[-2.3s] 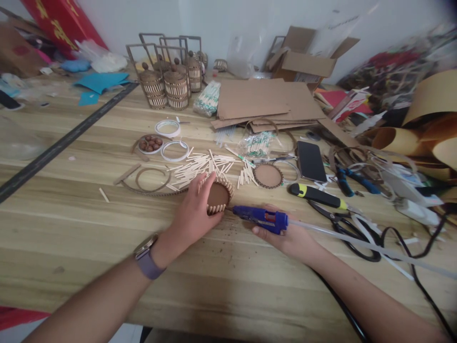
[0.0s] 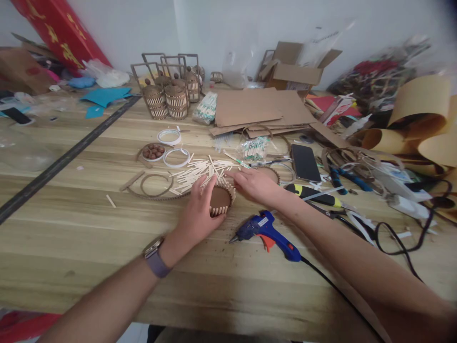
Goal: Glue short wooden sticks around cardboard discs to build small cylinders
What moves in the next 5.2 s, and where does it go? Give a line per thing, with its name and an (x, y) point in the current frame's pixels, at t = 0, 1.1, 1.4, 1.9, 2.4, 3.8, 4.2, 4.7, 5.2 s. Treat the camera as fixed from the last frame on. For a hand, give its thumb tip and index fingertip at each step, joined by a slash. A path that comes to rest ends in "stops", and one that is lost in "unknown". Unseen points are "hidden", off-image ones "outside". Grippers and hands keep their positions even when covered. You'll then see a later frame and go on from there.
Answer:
blue hot glue gun: (261, 227) (261, 227) (261, 227) (261, 227) (261, 227) (286, 217) (269, 219) (264, 220) (263, 221)
right hand: (237, 182)/(223, 173) (230, 205)/(227, 207) (230, 205)/(227, 207) (230, 204)/(227, 206) (257, 199)/(259, 207) (270, 229)/(272, 228) (256, 228)/(250, 220) stops

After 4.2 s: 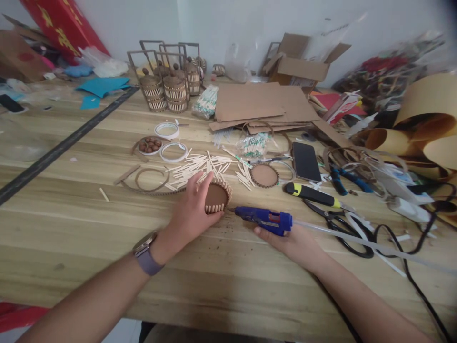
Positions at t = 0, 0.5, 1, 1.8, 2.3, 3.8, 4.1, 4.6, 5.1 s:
blue hot glue gun: (266, 218) (260, 219) (259, 219) (259, 220) (270, 220) (257, 231) stops
short wooden stick: hidden hidden hidden hidden hidden (245, 173) (233, 200) (226, 206) hidden
right hand: (252, 227)/(247, 218) (249, 227)/(246, 221) (249, 227)/(245, 219) (249, 226)/(245, 218) (266, 233)/(265, 246) (249, 177)/(242, 174) (237, 199)/(233, 199) (228, 204)/(226, 206) (226, 201)/(224, 204)

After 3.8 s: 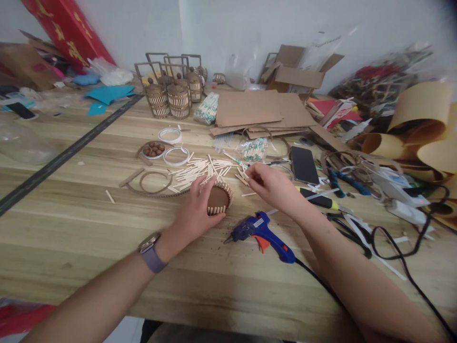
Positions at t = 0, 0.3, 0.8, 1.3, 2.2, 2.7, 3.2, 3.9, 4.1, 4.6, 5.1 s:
blue hot glue gun: (256, 227) (256, 227) (256, 227) (256, 227) (256, 227) (258, 228) (284, 205) (283, 193) (283, 198) (264, 218) (260, 218)
short wooden stick: (245, 176) (234, 201) (227, 208) hidden hidden hidden hidden hidden hidden hidden hidden
right hand: (249, 180)/(243, 177) (237, 200)/(233, 201) (229, 206)/(227, 208) (227, 203)/(225, 206) (226, 205)/(225, 205) (269, 241)/(273, 238) (290, 229)/(295, 222) (263, 207)/(262, 203) (263, 209)/(264, 209) (253, 225)/(254, 225) (250, 224)/(249, 223)

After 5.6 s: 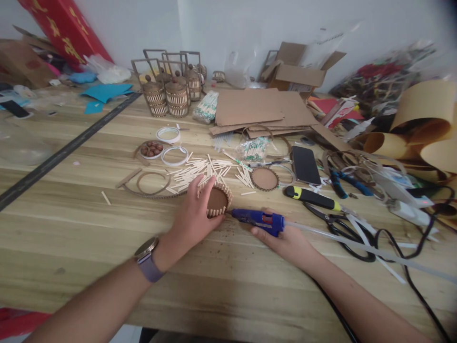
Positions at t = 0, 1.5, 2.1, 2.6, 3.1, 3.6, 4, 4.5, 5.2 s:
blue hot glue gun: (260, 221) (258, 235) stops
short wooden stick: (248, 193) (248, 193) (244, 195) (238, 207) (228, 207) hidden hidden hidden hidden
right hand: (250, 226)/(251, 227) (265, 220)/(280, 233) (250, 194)/(243, 195) (243, 205)/(241, 207) (232, 208)/(225, 211) (230, 208)/(224, 210) (228, 209)/(228, 210) stops

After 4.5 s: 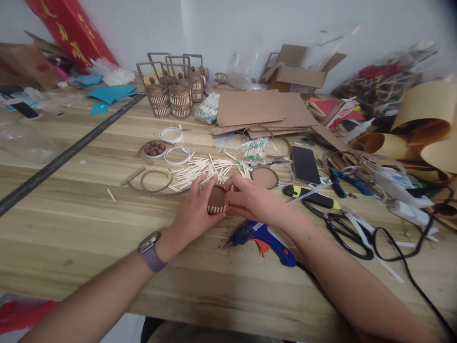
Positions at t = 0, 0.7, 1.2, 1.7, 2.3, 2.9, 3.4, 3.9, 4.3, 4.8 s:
stick-walled cardboard cylinder: (217, 198) (217, 199) (217, 200) (216, 199) (216, 199) (208, 178) (206, 140) stops
rimmed cardboard disc: (264, 177) (264, 177) (264, 177) (264, 177) (264, 177) (264, 177) (264, 177) (267, 180) (262, 169) (269, 207)
left hand: (221, 211)/(216, 176) (221, 211)/(216, 173) (222, 214)/(216, 172) (221, 210)/(215, 172) (217, 211)/(211, 174) (212, 184)/(196, 151) (211, 146)/(202, 129) (270, 194)/(275, 166) (266, 187)/(270, 155) (285, 235)/(281, 192)
right hand: (227, 206)/(229, 208) (227, 205)/(230, 209) (229, 205)/(228, 208) (230, 209)/(225, 203) (258, 216)/(267, 227) (263, 214)/(279, 226) (264, 213)/(281, 226) (268, 252)/(279, 241) (263, 251)/(268, 240) (304, 210)/(290, 202)

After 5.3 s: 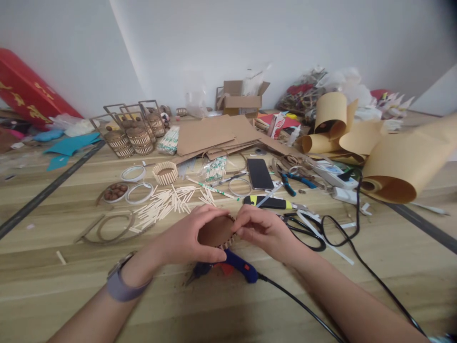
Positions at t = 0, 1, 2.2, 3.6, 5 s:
blue hot glue gun: (223, 259) (223, 259) (244, 218) (227, 241) (223, 241)
rimmed cardboard disc: (216, 232) (174, 230) (187, 238) stops
left hand: (228, 261)/(231, 214) (186, 244)/(185, 213) (182, 259)/(194, 225) (188, 247)/(193, 216) (189, 245)/(192, 216)
right hand: (233, 230)/(233, 234) (248, 200)/(245, 204) (233, 232)/(238, 225) (221, 252)/(224, 250) (219, 250)/(220, 249)

